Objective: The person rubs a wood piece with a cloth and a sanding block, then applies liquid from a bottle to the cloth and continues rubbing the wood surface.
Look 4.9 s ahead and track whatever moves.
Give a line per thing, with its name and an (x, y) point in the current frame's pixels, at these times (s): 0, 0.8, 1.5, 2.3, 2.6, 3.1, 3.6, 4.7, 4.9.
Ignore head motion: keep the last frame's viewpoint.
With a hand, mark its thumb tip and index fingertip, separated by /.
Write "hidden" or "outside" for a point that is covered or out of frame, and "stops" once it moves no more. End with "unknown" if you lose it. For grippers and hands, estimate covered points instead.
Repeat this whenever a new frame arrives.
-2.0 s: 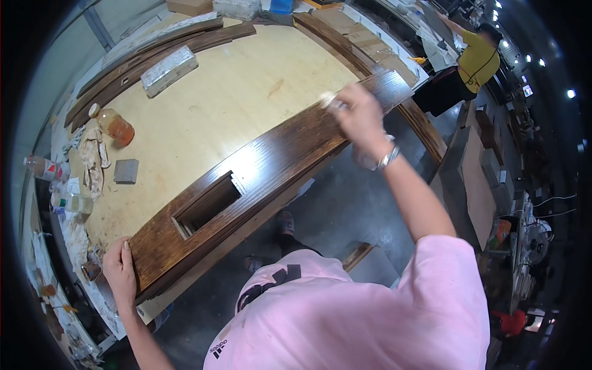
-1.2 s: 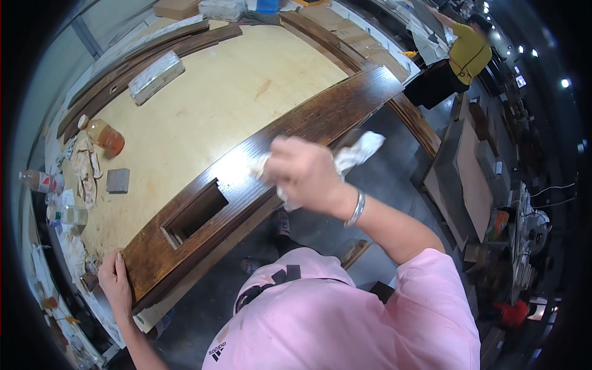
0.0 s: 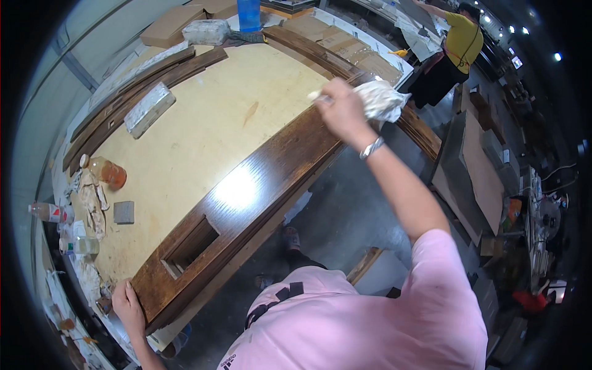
stained white cloth: (379, 100) (145, 356) (166, 324) outside (215, 263) (242, 199) (233, 205) (214, 184) (214, 182)
worn gray-brown sanding block: hidden hidden hidden hidden (125, 366) (136, 328) (134, 343) (156, 332) (163, 323)
left hand: (126, 284)/(130, 285) (107, 335)/(79, 322) (189, 281)/(185, 269) (119, 323)/(106, 318) (114, 327)/(108, 321) (143, 327)/(142, 328) (138, 341)/(137, 343) (170, 331)/(162, 335) (178, 315)/(167, 321)
right hand: (316, 100)/(323, 97) (225, 237)/(181, 189) (246, 226)/(210, 190) (192, 289)/(154, 221) (177, 215)/(163, 186) (222, 171)/(219, 163) (216, 173)/(210, 172) (226, 192)/(213, 184) (226, 189)/(214, 182)

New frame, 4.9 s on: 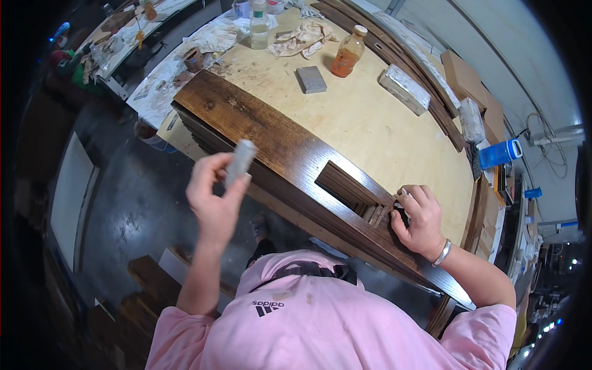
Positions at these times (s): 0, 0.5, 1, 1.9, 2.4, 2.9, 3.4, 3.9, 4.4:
stained white cloth: (400, 201) (400, 201) (404, 199) (399, 191) (367, 278) (366, 263) (348, 229) (317, 167) (239, 109)
worn gray-brown sanding block: (240, 164) (249, 174) (156, 99) (363, 254) (367, 263) (407, 256) (424, 213) stops
left hand: (242, 176)/(231, 162) (254, 180)/(245, 174) (163, 106)/(152, 98) (347, 264)/(352, 245) (346, 247)/(352, 230) (368, 270)/(364, 229) (324, 212)/(340, 201) (285, 166)/(302, 161) (214, 119)/(226, 110)
right hand: (396, 213)/(401, 202) (398, 212)/(400, 203) (401, 211)/(402, 202) (410, 203)/(407, 194) (368, 265)/(353, 244) (376, 250)/(383, 226) (415, 208)/(417, 199) (414, 211)/(414, 204) (412, 210)/(411, 202)

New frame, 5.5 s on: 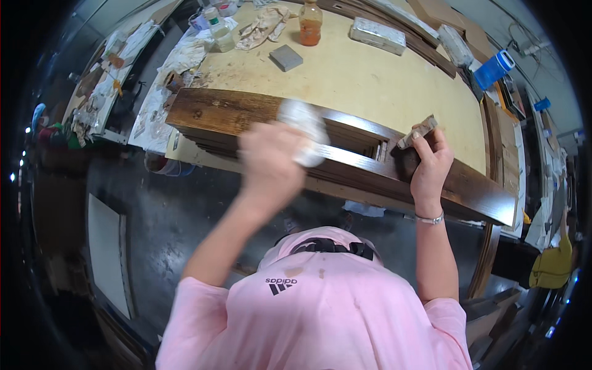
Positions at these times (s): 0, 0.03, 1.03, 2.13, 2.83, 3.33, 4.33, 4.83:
stained white cloth: (303, 131) (338, 151) (327, 116) (313, 113) (308, 110) (305, 113) (500, 216) (507, 227)
worn gray-brown sanding block: (417, 132) (416, 132) (390, 184) (458, 212) (506, 229) (513, 198) (501, 173) (503, 175)
left hand: (286, 146)/(290, 139) (324, 166)/(334, 160) (320, 92)/(318, 91) (307, 89)/(309, 86) (304, 86)/(305, 84) (298, 89)/(302, 83) (495, 224)/(499, 219) (501, 230)/(508, 226)
right hand: (415, 134)/(413, 129) (414, 133)/(412, 129) (387, 192)/(402, 175) (453, 213)/(468, 204) (503, 227)/(508, 227) (517, 195)/(517, 188) (507, 169)/(499, 165) (510, 171)/(501, 162)

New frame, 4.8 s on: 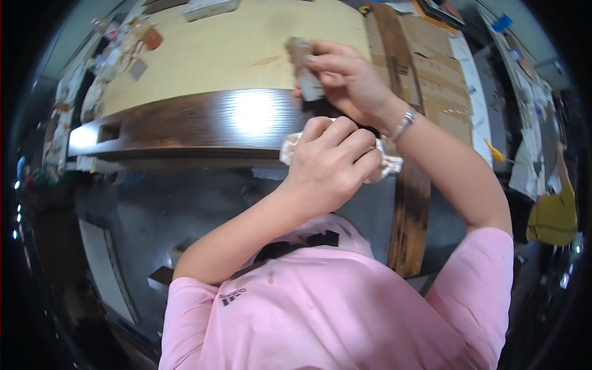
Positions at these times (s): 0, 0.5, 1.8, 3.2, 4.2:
stained white cloth: (377, 162) (293, 121) (164, 140) (101, 113) (97, 116)
worn gray-brown sanding block: (304, 69) (318, 79) (329, 87) (170, 159) (261, 67)
left hand: (363, 168)/(372, 158) (276, 143)/(285, 132) (177, 161)/(180, 139) (97, 121)/(100, 112) (94, 123)/(95, 114)
right hand: (310, 57)/(290, 53) (322, 66)/(307, 60) (330, 83)/(320, 69) (173, 162)/(170, 146) (256, 58)/(264, 54)

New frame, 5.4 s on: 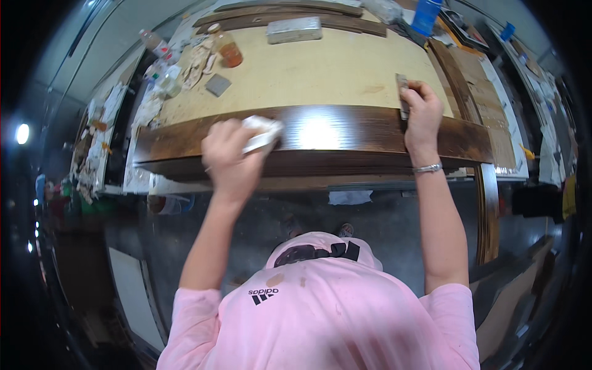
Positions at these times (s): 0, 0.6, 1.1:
stained white cloth: (262, 133) (200, 136) (143, 152)
left hand: (264, 141)/(261, 134) (204, 141)/(201, 135) (147, 156)/(145, 147)

